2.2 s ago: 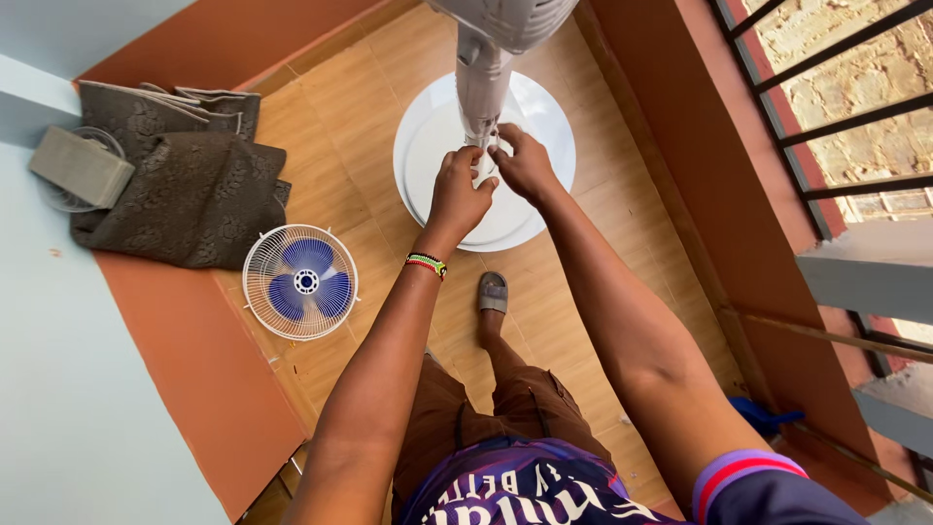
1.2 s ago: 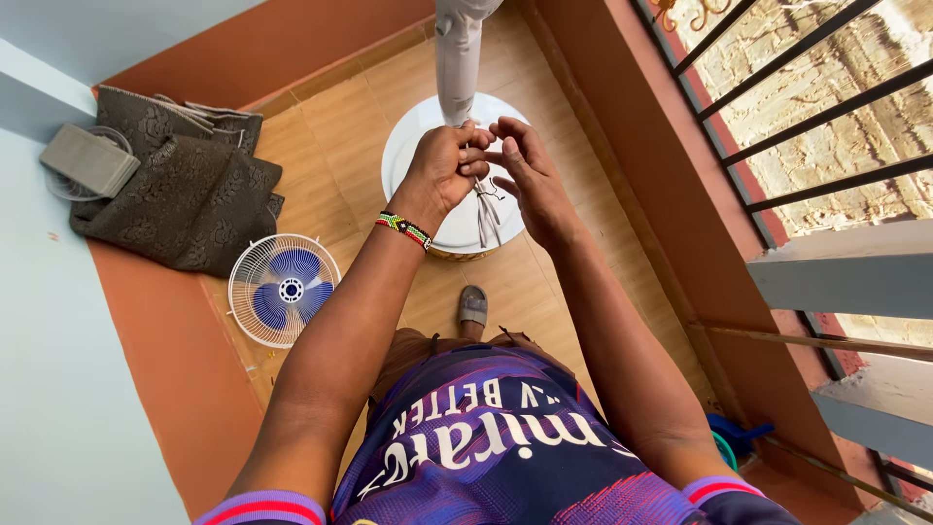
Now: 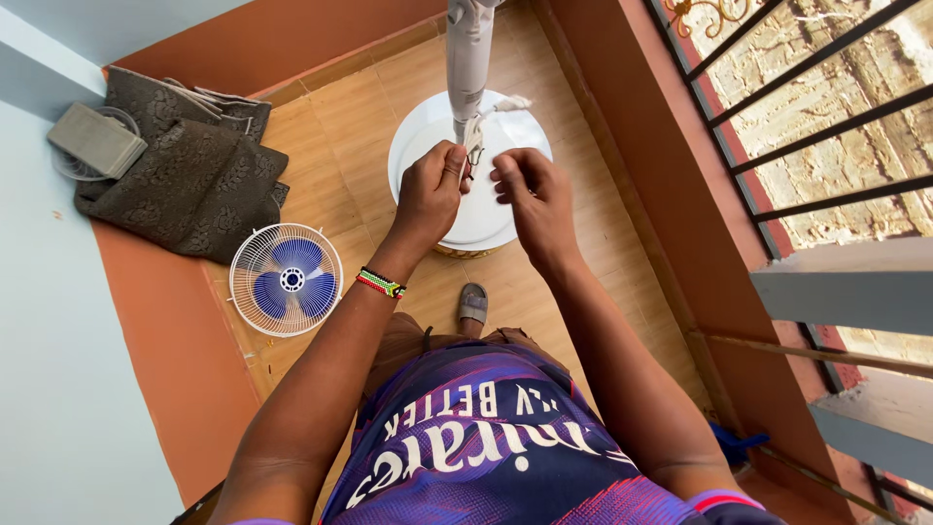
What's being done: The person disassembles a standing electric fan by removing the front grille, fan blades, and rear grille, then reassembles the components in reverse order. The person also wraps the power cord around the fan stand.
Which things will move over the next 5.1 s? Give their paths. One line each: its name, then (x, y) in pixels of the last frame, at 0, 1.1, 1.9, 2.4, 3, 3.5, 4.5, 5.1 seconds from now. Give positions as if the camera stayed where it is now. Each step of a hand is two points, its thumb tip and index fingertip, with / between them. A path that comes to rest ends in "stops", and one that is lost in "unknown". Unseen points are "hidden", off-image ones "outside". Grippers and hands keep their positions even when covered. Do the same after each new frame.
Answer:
white power cord with plug: (474, 146) (516, 170) (507, 166) (491, 212) (487, 193) (492, 194) (489, 192) (500, 189)
left hand: (462, 144)/(464, 172) (508, 164)/(495, 182) (503, 152)/(487, 169) (501, 158)/(479, 188) (488, 150)/(470, 184) (488, 152)/(477, 189) (468, 134)/(471, 173) (494, 142)/(486, 160)
right hand: (498, 160)/(495, 164) (534, 179)/(522, 200) (510, 176)/(508, 190) (516, 185)/(511, 167) (492, 178)/(501, 189) (503, 155)/(517, 162) (549, 154)/(524, 166) (517, 147)/(508, 165)

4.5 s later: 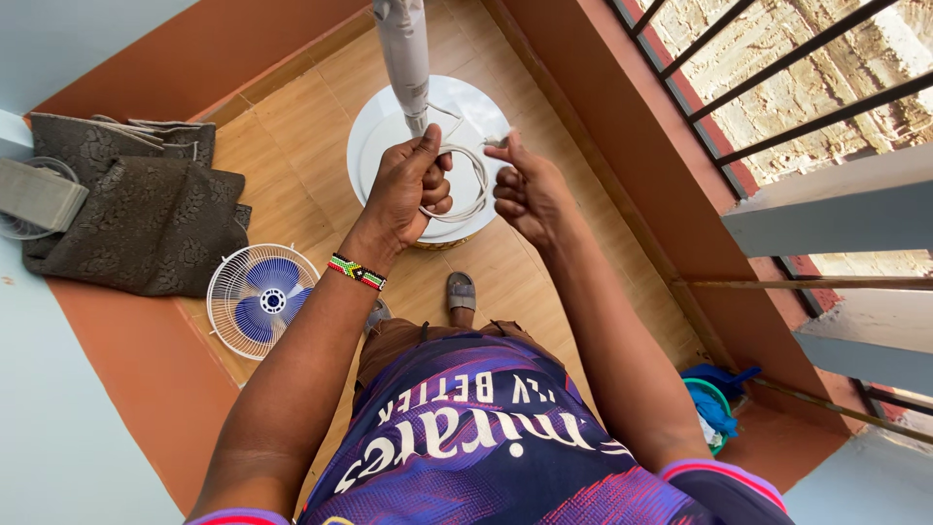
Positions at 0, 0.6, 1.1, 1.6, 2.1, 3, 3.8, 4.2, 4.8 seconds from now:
white power cord with plug: (459, 182) (470, 177) (440, 143) (432, 138) (446, 131) (491, 186) (481, 185) (508, 184) (526, 178)
left hand: (428, 125)/(438, 165) (456, 130)/(451, 150) (390, 100)/(409, 126) (386, 93)/(395, 116) (397, 94)/(408, 107) (487, 187)/(496, 170) (480, 137)/(460, 172) (508, 120)/(477, 161) (514, 127)/(491, 175)
right hand: (514, 133)/(491, 149) (481, 131)/(474, 151) (485, 147)/(475, 153) (458, 230)/(488, 225) (536, 177)/(519, 194) (479, 201)/(488, 206) (635, 95)/(631, 123) (515, 162)/(530, 161) (563, 149)/(589, 124)

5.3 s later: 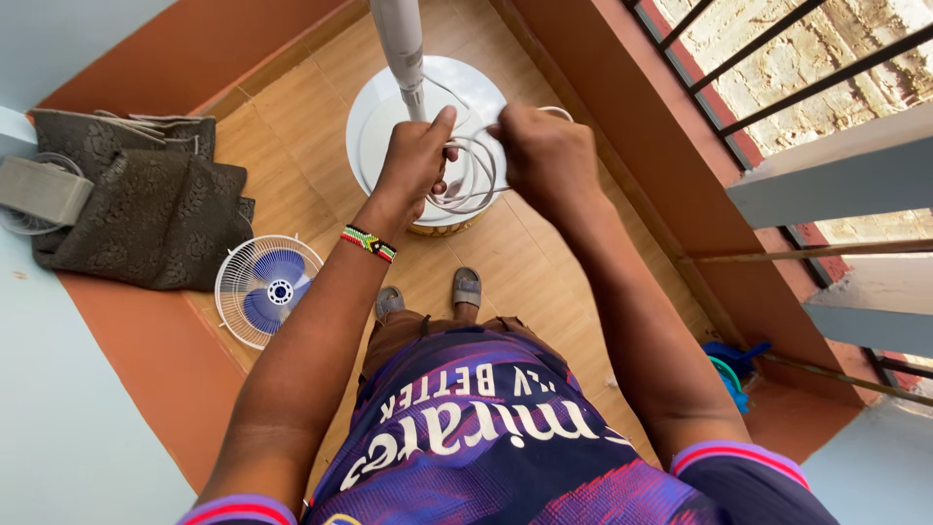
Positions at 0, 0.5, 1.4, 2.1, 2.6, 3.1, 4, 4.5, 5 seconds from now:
white power cord with plug: (471, 172) (446, 138) (448, 144) (450, 152) (444, 161) (455, 136) (489, 153) (510, 130) (510, 110)
left hand: (448, 111)/(445, 158) (378, 95)/(401, 125) (415, 86)/(422, 126) (421, 99)/(429, 133) (414, 113)/(426, 149) (410, 111)/(426, 134) (441, 125)/(451, 149) (479, 95)/(501, 105) (490, 110)/(513, 93)
right hand: (488, 125)/(511, 131) (586, 138)/(577, 150) (501, 119)/(501, 99) (468, 178)/(464, 170) (466, 175)/(461, 171) (479, 160)/(493, 168) (613, 114)/(587, 99) (538, 189)/(539, 206) (476, 200)/(468, 209)

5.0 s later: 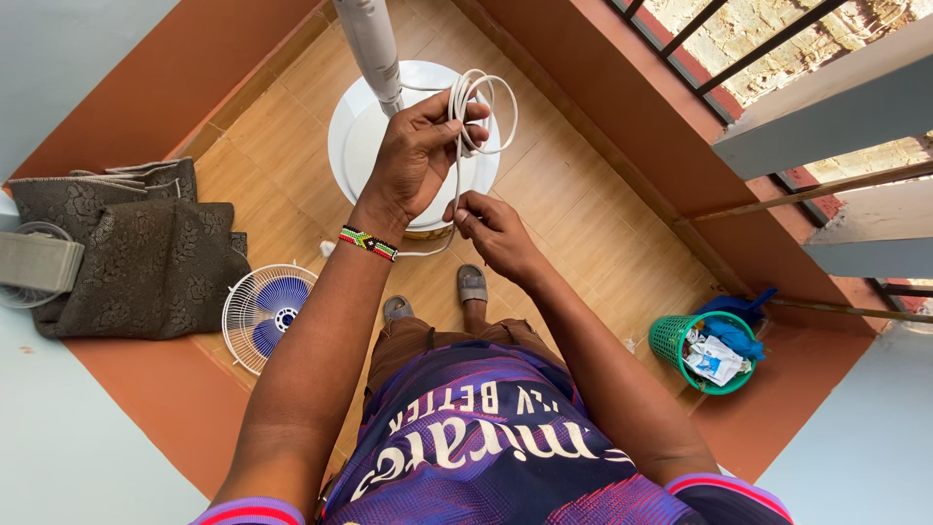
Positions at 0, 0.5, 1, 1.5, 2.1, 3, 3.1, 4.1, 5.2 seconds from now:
white power cord with plug: (475, 120) (503, 125) (489, 135) (473, 125) (524, 131) (497, 140) (492, 151) (490, 137) (477, 192)
left hand: (454, 124)/(475, 102) (461, 123)/(484, 105) (470, 123)/(485, 115) (435, 109)/(444, 101) (520, 110)/(532, 100) (505, 111)/(506, 112) (511, 128)/(495, 118) (458, 72)/(474, 69) (415, 102)/(438, 111)
right hand: (458, 214)/(452, 223) (518, 160)/(519, 172) (501, 137)/(512, 128) (597, 200)/(564, 232) (518, 198)/(522, 202) (500, 184)/(495, 180) (511, 158)/(492, 172) (505, 171)/(513, 189) (475, 224)/(459, 239)

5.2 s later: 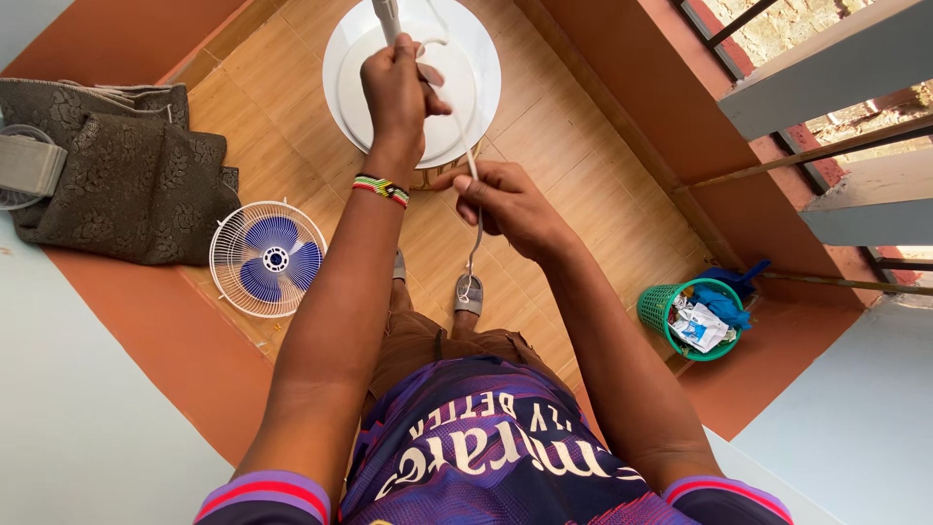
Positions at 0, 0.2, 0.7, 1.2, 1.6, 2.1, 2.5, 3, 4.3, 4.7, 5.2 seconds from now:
white power cord with plug: (465, 146) (480, 148) (469, 118) (457, 133) (511, 135) (482, 124) (503, 128) (509, 122) (511, 91) (503, 113) (469, 114)
left hand: (403, 35)/(429, 49) (472, 114)/(490, 126) (458, 56)/(466, 71) (441, 4)/(458, 25) (503, 85)/(513, 101) (480, 15)/(481, 47) (487, 47)/(521, 72) (506, 67)/(515, 96) (532, 108)/(543, 126) (514, 87)/(517, 100) outside/(465, 19)
right hand: (460, 181)/(442, 195) (467, 172)/(461, 194) (476, 160)/(476, 162) (475, 171)/(454, 187) (506, 156)/(512, 146) (485, 165)/(473, 177) (510, 160)/(492, 170) (537, 156)/(540, 154) (530, 157)/(517, 171) (524, 162)/(529, 161) (488, 189)/(489, 210)

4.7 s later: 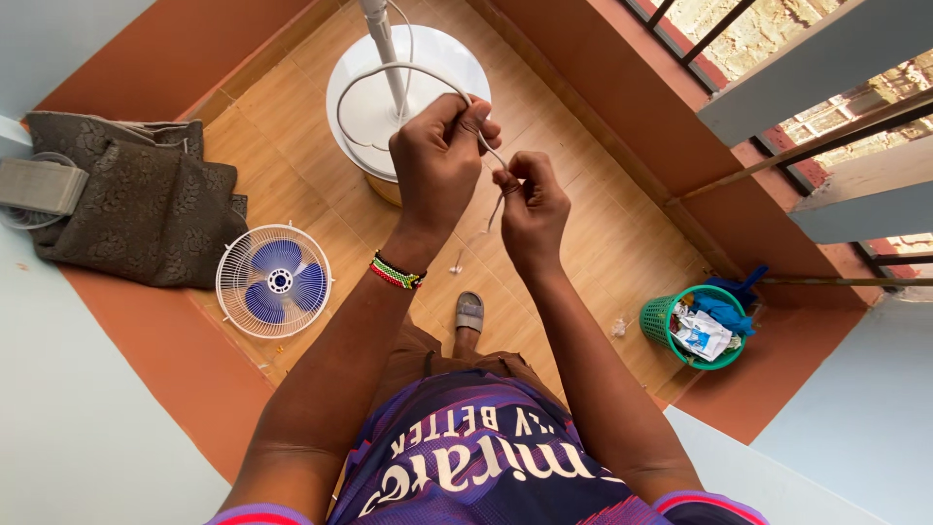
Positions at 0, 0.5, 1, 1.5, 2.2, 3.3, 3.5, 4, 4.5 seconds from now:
white power cord with plug: (478, 128) (447, 131) (498, 150) (475, 122) (462, 125) (464, 105) (437, 110) (451, 107) (438, 126)
left hand: (484, 104)/(488, 116) (424, 19)/(441, 46) (481, 195)/(497, 198) (459, 176)/(473, 181) (455, 160)/(455, 161) (455, 168)/(451, 172) (442, 161)/(438, 162) (448, 158)/(439, 170) (448, 179)/(450, 177)
right hand: (501, 174)/(506, 172) (466, 199)/(470, 219) (515, 119)/(493, 130) (493, 77)/(479, 89) (470, 88)/(458, 105) (484, 76)/(469, 91) (456, 108)/(436, 120) (438, 109)/(442, 125) (447, 123)/(445, 134)

